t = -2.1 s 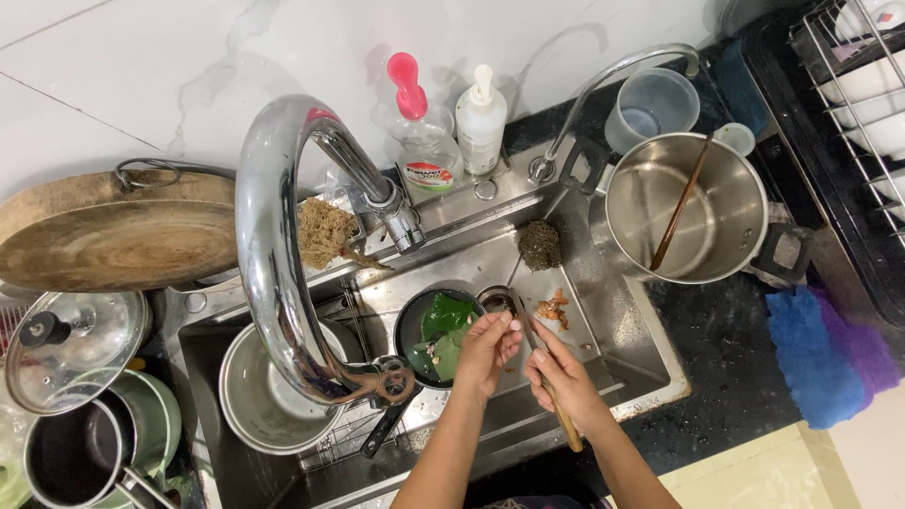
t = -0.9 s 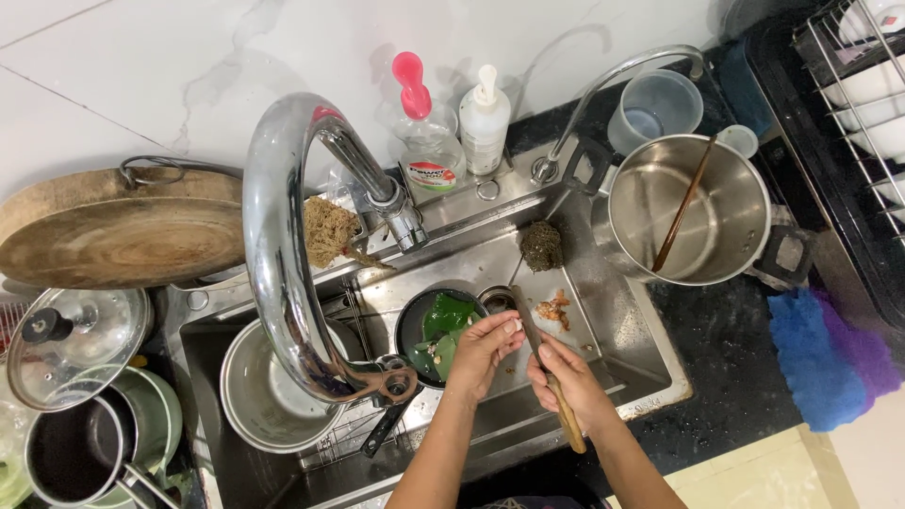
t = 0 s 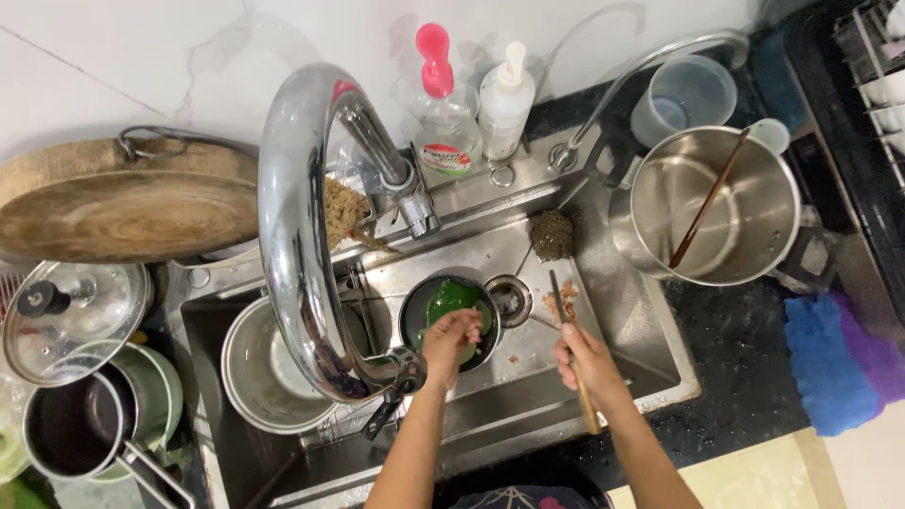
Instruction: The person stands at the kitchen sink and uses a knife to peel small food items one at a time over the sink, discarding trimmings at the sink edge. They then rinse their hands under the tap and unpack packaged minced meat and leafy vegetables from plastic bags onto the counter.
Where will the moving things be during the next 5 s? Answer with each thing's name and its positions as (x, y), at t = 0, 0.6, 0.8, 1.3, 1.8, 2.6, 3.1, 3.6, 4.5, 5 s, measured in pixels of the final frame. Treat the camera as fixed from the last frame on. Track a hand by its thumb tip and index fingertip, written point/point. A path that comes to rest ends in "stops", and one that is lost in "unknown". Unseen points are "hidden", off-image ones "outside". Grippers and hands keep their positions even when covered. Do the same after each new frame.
wooden-handled knife: (574, 353) (588, 328) (570, 332) (556, 325) (471, 371) (410, 362) stops
steel pot with two black handles: (711, 206) (711, 206) (711, 206) (711, 206) (711, 206) (711, 206) (711, 206) (711, 206) (711, 206) (660, 277)
pair of brown wooden chopsticks: (708, 199) (708, 199) (708, 199) (708, 199) (708, 199) (708, 199) (628, 283) (510, 406) (73, 462) (73, 462)
chrome gooseneck faucet spout: (293, 177) (293, 177) (293, 177) (293, 177) (293, 177) (310, 165) (474, 109) stops
left hand: (467, 318)/(476, 315) (481, 337)/(480, 337) (535, 375)/(534, 339) (429, 385)/(423, 379) (477, 384)/(480, 374) (380, 357)/(381, 350) (548, 328)/(541, 301) (489, 434)/(483, 404) (230, 382)/(220, 361) (439, 221)/(429, 198)
right hand: (565, 328)/(556, 332) (575, 331)/(577, 329) (561, 338)/(572, 319) (556, 337)/(559, 301) (476, 339)/(468, 342) (664, 296)/(662, 286) unknown

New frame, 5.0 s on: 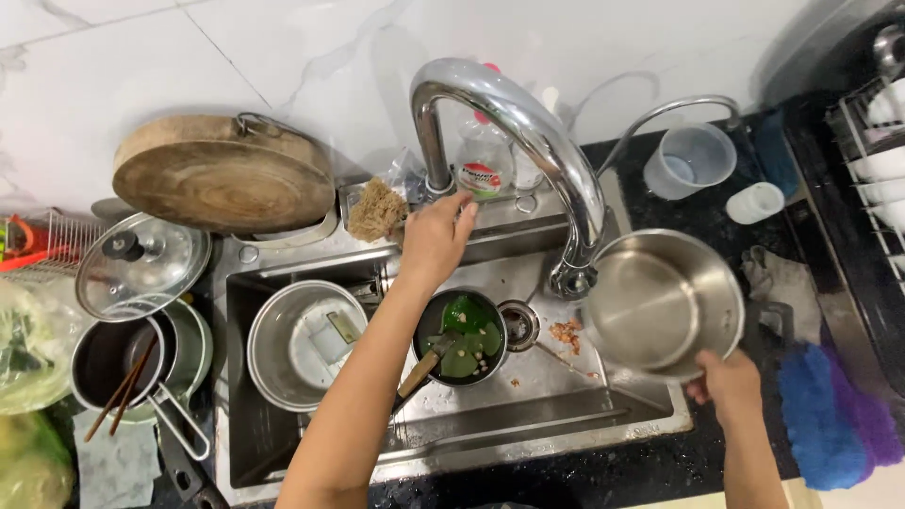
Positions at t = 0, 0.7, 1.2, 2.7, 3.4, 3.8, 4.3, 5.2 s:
small black frying pan with green leaves: (460, 336) (460, 336) (460, 336) (460, 336) (457, 343) (436, 325) (432, 326) (423, 316)
steel pot with two black handles: (665, 304) (524, 352) (540, 346) (570, 338) (555, 357) (547, 362) (532, 366) (516, 355)
chrome faucet lever: (452, 212) (448, 227) (454, 217) (439, 232) stops
left hand: (472, 211)/(465, 193) (468, 244)/(466, 223) (465, 220)/(452, 209) (526, 423)/(520, 404) (401, 391)/(403, 389) (400, 386)/(401, 393) (398, 389)/(399, 389) (408, 359)/(411, 355)
right hand: (701, 353)/(697, 351) (579, 371)/(576, 364) (597, 363)/(598, 343) (606, 338)/(604, 344) (599, 359)/(596, 361) (592, 359)/(593, 356) (575, 358)/(577, 354) (610, 258)/(566, 251)

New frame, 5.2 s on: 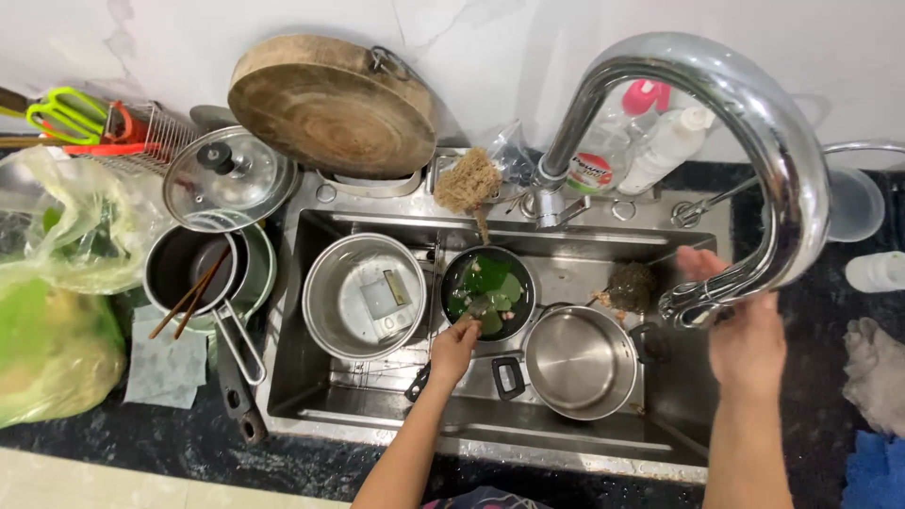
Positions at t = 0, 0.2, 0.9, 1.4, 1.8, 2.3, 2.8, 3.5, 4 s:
chrome faucet lever: (561, 213) (561, 213) (561, 213) (561, 213) (582, 200) (571, 216) stops
left hand: (475, 326)/(477, 323) (476, 306)/(474, 305) (466, 327)/(471, 324) (473, 295)/(482, 292) (603, 210)/(610, 199) (607, 292)/(634, 290) (640, 263)/(658, 264) (656, 284)/(668, 285) (665, 279)/(663, 262)
right hand: (765, 282)/(709, 263) (633, 302)/(624, 290) (517, 306)/(515, 304) (616, 294)/(621, 288) (633, 293)/(615, 286) (679, 309)/(671, 291) (686, 250)/(666, 241) (662, 270)/(654, 264) (676, 259)/(652, 257)

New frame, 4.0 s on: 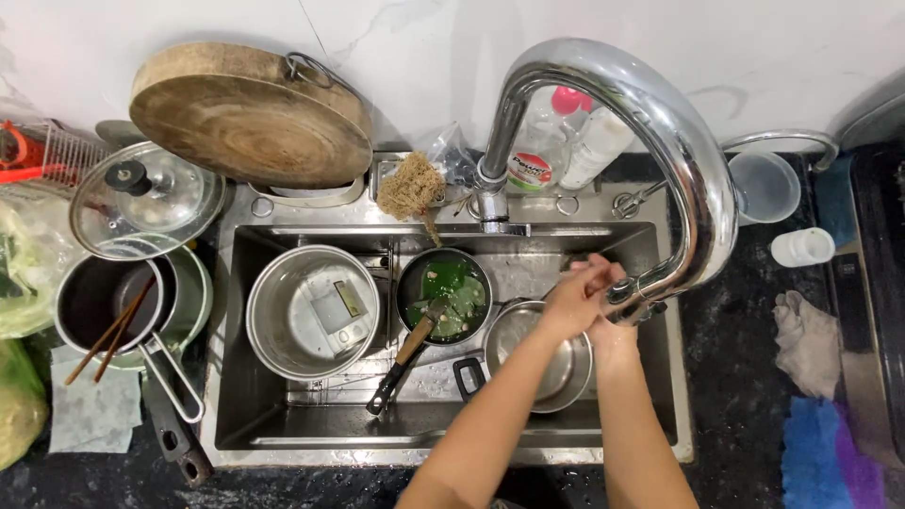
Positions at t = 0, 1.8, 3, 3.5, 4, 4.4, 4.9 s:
green plastic bag: (21, 403) outside (2, 365) outside outside outside outside
clear bag of pink meat pieces: hidden hidden outside outside outside (44, 421) outside
left hand: (603, 289)/(600, 270) outside outside outside outside outside outside
right hand: (613, 266)/(590, 263) (244, 318)/(229, 269) outside outside unknown

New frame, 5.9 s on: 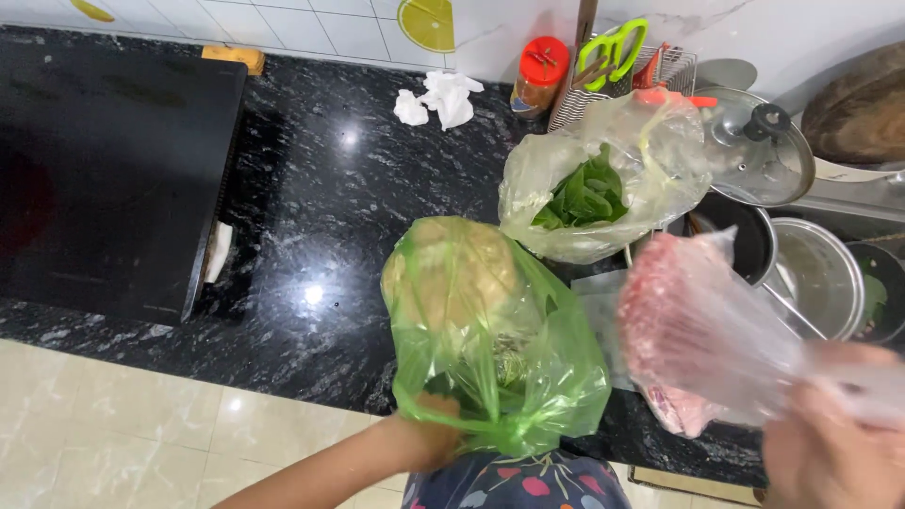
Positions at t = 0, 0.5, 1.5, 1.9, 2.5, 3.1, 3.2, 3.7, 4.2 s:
green plastic bag: (492, 339) (494, 310) (456, 332) (455, 321) (468, 325) (461, 332) (463, 333) (480, 327) (527, 328)
small clear bag of red minced meat: (693, 318) (657, 324) (636, 324) stops
large knotted bag of pale minced meat: (450, 280) (450, 280) (415, 304) (437, 324) (446, 273) (462, 281) stops
translucent bag of greyish food: (502, 356) (502, 356) (502, 356) (502, 356) (502, 356) (441, 363) (444, 363) (450, 377) (610, 325)
left hand: (467, 437)/(480, 418) (455, 287)/(443, 243) (399, 298)/(409, 256) (392, 296)/(376, 272) (425, 438)/(444, 436) (441, 457)/(431, 449) (433, 448)/(424, 439) (447, 448)/(438, 433) (483, 436)/(485, 432)
right hand: (803, 384)/(825, 361) (645, 353)/(651, 321) (454, 318)/(450, 301) (474, 300)/(482, 291) (465, 238)/(472, 232) (475, 332)/(468, 325) (481, 332)/(474, 325) (519, 352)/(513, 339) (750, 310)/(752, 309)

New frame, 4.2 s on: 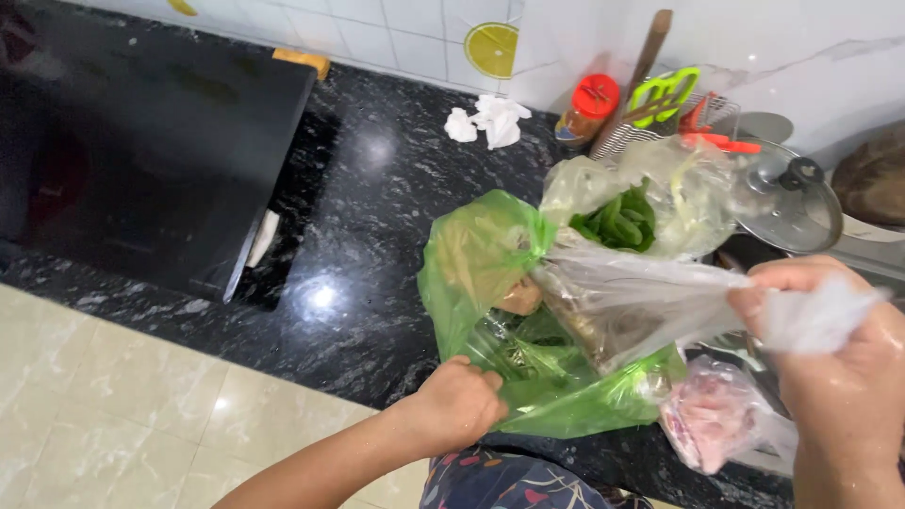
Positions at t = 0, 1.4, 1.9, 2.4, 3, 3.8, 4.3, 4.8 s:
green plastic bag: (530, 322) (450, 269) (412, 242) (470, 256) (477, 267) (474, 262) (467, 268) (485, 276)
large knotted bag of pale minced meat: (495, 271) (458, 251) (422, 248) (486, 243) (498, 242) (474, 246) (476, 255) (471, 271)
translucent bag of greyish food: (622, 304) outside (846, 453) (859, 439) (892, 405) (892, 405) hidden hidden
left hand: (479, 421)/(481, 418) (406, 280)/(411, 236) (404, 219)/(406, 207) (454, 187)/(452, 183) (490, 195)/(487, 187) (470, 214)/(450, 209) (488, 221)/(478, 208) (383, 271)/(387, 219)
right hand: (747, 307)/(749, 306) outside outside (828, 321)/(844, 280) (562, 334)/(561, 318) (531, 248)/(546, 198) (470, 227)/(459, 200) (488, 244)/(458, 208)

